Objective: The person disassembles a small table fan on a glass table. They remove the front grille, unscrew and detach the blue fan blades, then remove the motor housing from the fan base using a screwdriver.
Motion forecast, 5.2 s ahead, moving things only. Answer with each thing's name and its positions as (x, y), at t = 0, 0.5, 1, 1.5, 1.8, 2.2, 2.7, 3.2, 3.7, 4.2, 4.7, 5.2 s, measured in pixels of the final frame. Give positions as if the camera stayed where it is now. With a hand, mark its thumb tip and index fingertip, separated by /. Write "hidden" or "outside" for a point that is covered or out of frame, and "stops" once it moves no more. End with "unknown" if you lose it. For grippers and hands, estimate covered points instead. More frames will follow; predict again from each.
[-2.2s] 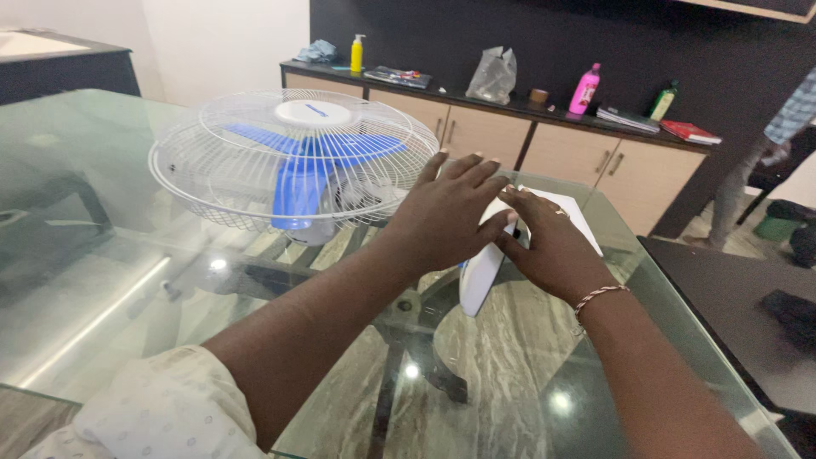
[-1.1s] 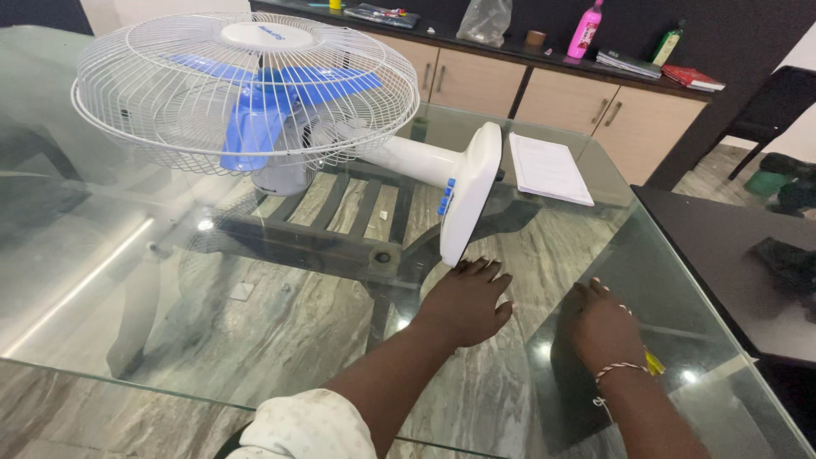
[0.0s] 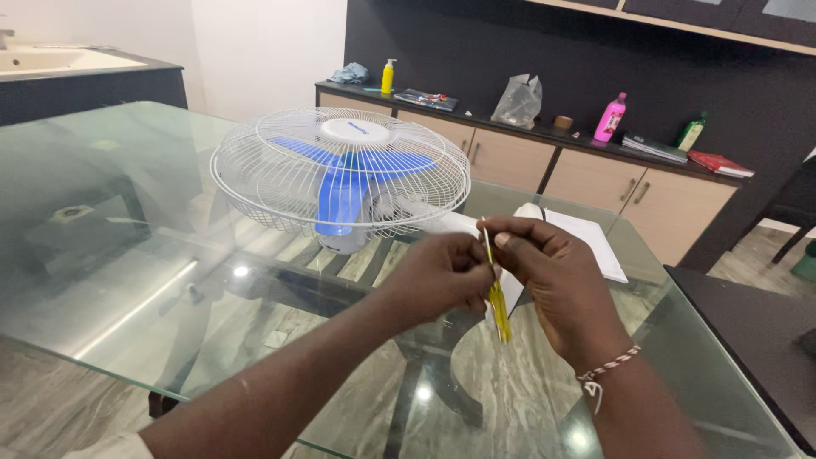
yellow screwdriver: (497, 296) (418, 168) (403, 146) (408, 168) (427, 174) (483, 185) (483, 176) (489, 157) (496, 172) (498, 135) (480, 83) (376, 47)
white wire front fan grille: (348, 147) (348, 147) (342, 158) (350, 164) (349, 164) (352, 162) (354, 157) (355, 153) (353, 149) (355, 128) (361, 60) outside
left hand: (492, 271)/(491, 273) (411, 161)/(410, 171) (387, 202)/(364, 160) (391, 224)/(379, 178) (391, 218)/(380, 175) (297, 159)/(259, 143) (265, 150)/(248, 179) (283, 166)/(234, 172) (369, 259)/(368, 164) (302, 152)/(329, 113) (235, 79)/(270, 39) (130, 38)/outside
right hand: (504, 237)/(487, 226) (415, 183)/(406, 152) (386, 184)/(405, 120) (395, 185)/(410, 162) (414, 189)/(428, 166) (468, 182)/(487, 174) (469, 172)/(488, 168) (466, 150)/(497, 150) (474, 159)/(503, 161) (484, 144)/(500, 125) (455, 87)/(480, 61) (352, 70)/(377, 28)

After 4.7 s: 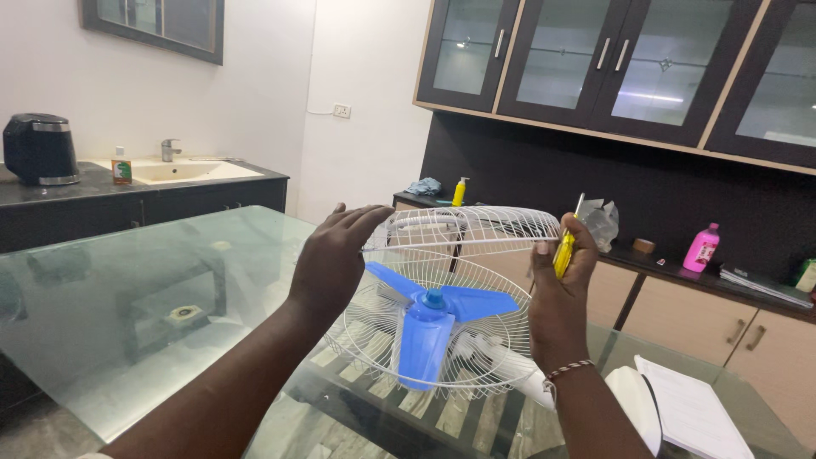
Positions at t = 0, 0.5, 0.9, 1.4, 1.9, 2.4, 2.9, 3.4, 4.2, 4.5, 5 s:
yellow screwdriver: (565, 249) (478, 227) (414, 244) (352, 261) (302, 273) (272, 323) (300, 403) (290, 421) (288, 424) (288, 424) hidden
white wire front fan grille: (459, 226) (392, 175) (299, 152) (249, 167) (189, 235) (199, 332) stops
left hand: (355, 234)/(388, 207) (287, 202)/(298, 168) (197, 216)/(194, 195) (147, 256)/(140, 234) (89, 325)/(91, 308) (119, 393)/(119, 392) (174, 373)/(144, 389) (197, 366)/(106, 398) (242, 295)/(210, 271) (390, 282)/(382, 263) (441, 321)/(434, 299)
right hand: (539, 246)/(562, 222) (452, 235)/(474, 200) (392, 260)/(406, 227) (333, 275)/(345, 239) (286, 291)/(295, 253) (259, 343)/(265, 306) (283, 420)/(305, 374) (279, 438)/(299, 396) (258, 359)/(269, 301) (405, 293)/(413, 264) (444, 342)/(464, 295)

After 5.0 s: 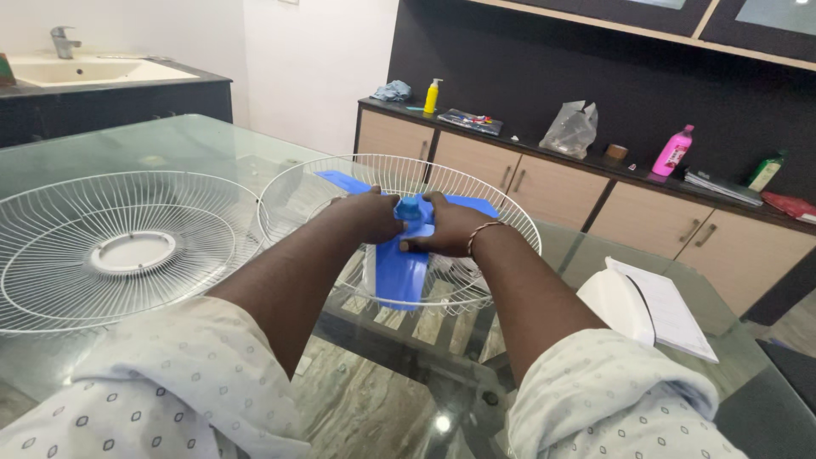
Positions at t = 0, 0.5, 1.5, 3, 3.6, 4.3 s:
left hand: (403, 229)/(395, 206) (400, 220)/(395, 203) (417, 211)/(406, 195) (416, 213)/(402, 195) (418, 205)/(410, 196) (421, 208)/(396, 196)
right hand: (407, 250)/(429, 199) (404, 243)/(430, 214) (404, 226)/(424, 218) (398, 235)/(424, 216) stops

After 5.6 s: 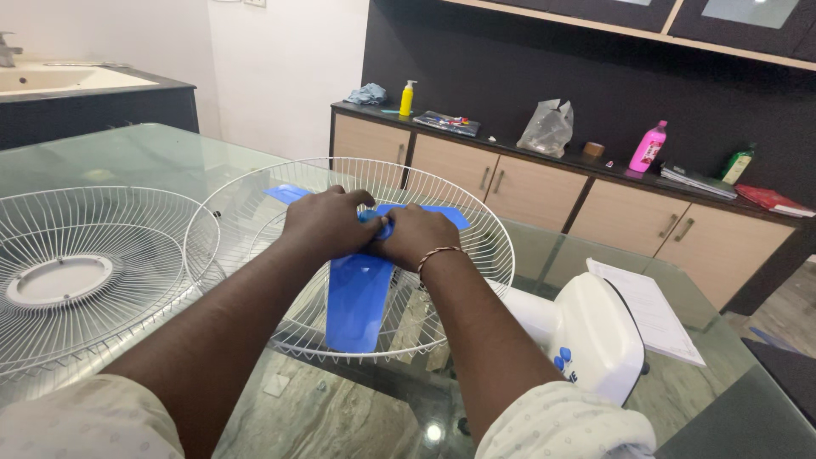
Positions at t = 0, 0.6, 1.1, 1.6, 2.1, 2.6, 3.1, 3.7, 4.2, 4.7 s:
blue three-blade fan propeller: (370, 231) (373, 232) (372, 231) (373, 235) (371, 237) (371, 236) (371, 237) (372, 239) (373, 237) (369, 248)
blue blade cap nut: (367, 217) (372, 217) (372, 218) (375, 225) (373, 226) (374, 225) (375, 226) (377, 225) (380, 224) (375, 237)
left hand: (385, 226)/(364, 204) (386, 228)/(367, 209) (386, 225)/(362, 207) (377, 227)/(366, 216) (368, 240)/(379, 216) (378, 221)/(381, 214) (380, 229)/(381, 211) (385, 231)/(384, 214) (388, 230)/(356, 227) (359, 253)/(377, 224)
right hand: (363, 249)/(385, 226) (370, 243)/(387, 224) (355, 251)/(391, 231) (356, 255)/(390, 228) (355, 259)/(389, 233) (355, 257)/(390, 233) (364, 252)/(389, 223) (365, 250)/(389, 223) (359, 253)/(392, 229) (348, 267)/(398, 246)

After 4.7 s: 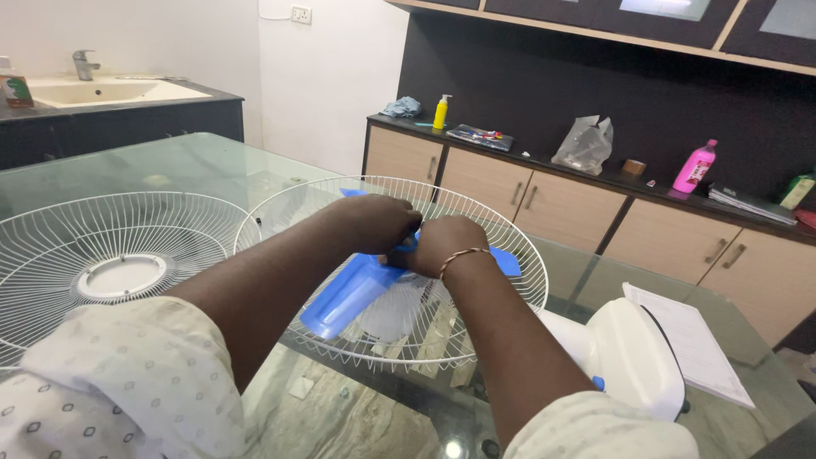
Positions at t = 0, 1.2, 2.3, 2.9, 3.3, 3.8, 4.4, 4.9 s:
left hand: (392, 255)/(411, 228) (420, 232)/(388, 232) (411, 226)/(385, 242) (405, 268)/(385, 229) stops
right hand: (381, 269)/(430, 251) (380, 261)/(438, 224) (391, 255)/(443, 235) (397, 237)/(426, 234) (408, 244)/(405, 224) (392, 236)/(423, 236) (395, 240)/(423, 239) (393, 243)/(426, 242)

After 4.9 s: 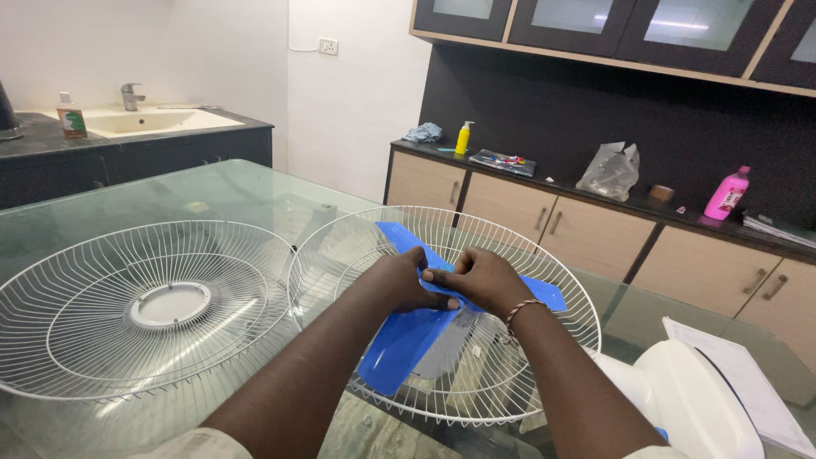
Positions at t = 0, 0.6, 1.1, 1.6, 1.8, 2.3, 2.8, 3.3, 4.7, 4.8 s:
right hand: (433, 285)/(464, 284) (439, 281)/(443, 267) (431, 277)/(466, 282) (436, 271)/(448, 248) (436, 275)/(456, 264) (431, 277)/(452, 263) (437, 279)/(439, 264) (447, 282)/(432, 273) (432, 283)/(455, 268) (433, 284)/(456, 268)

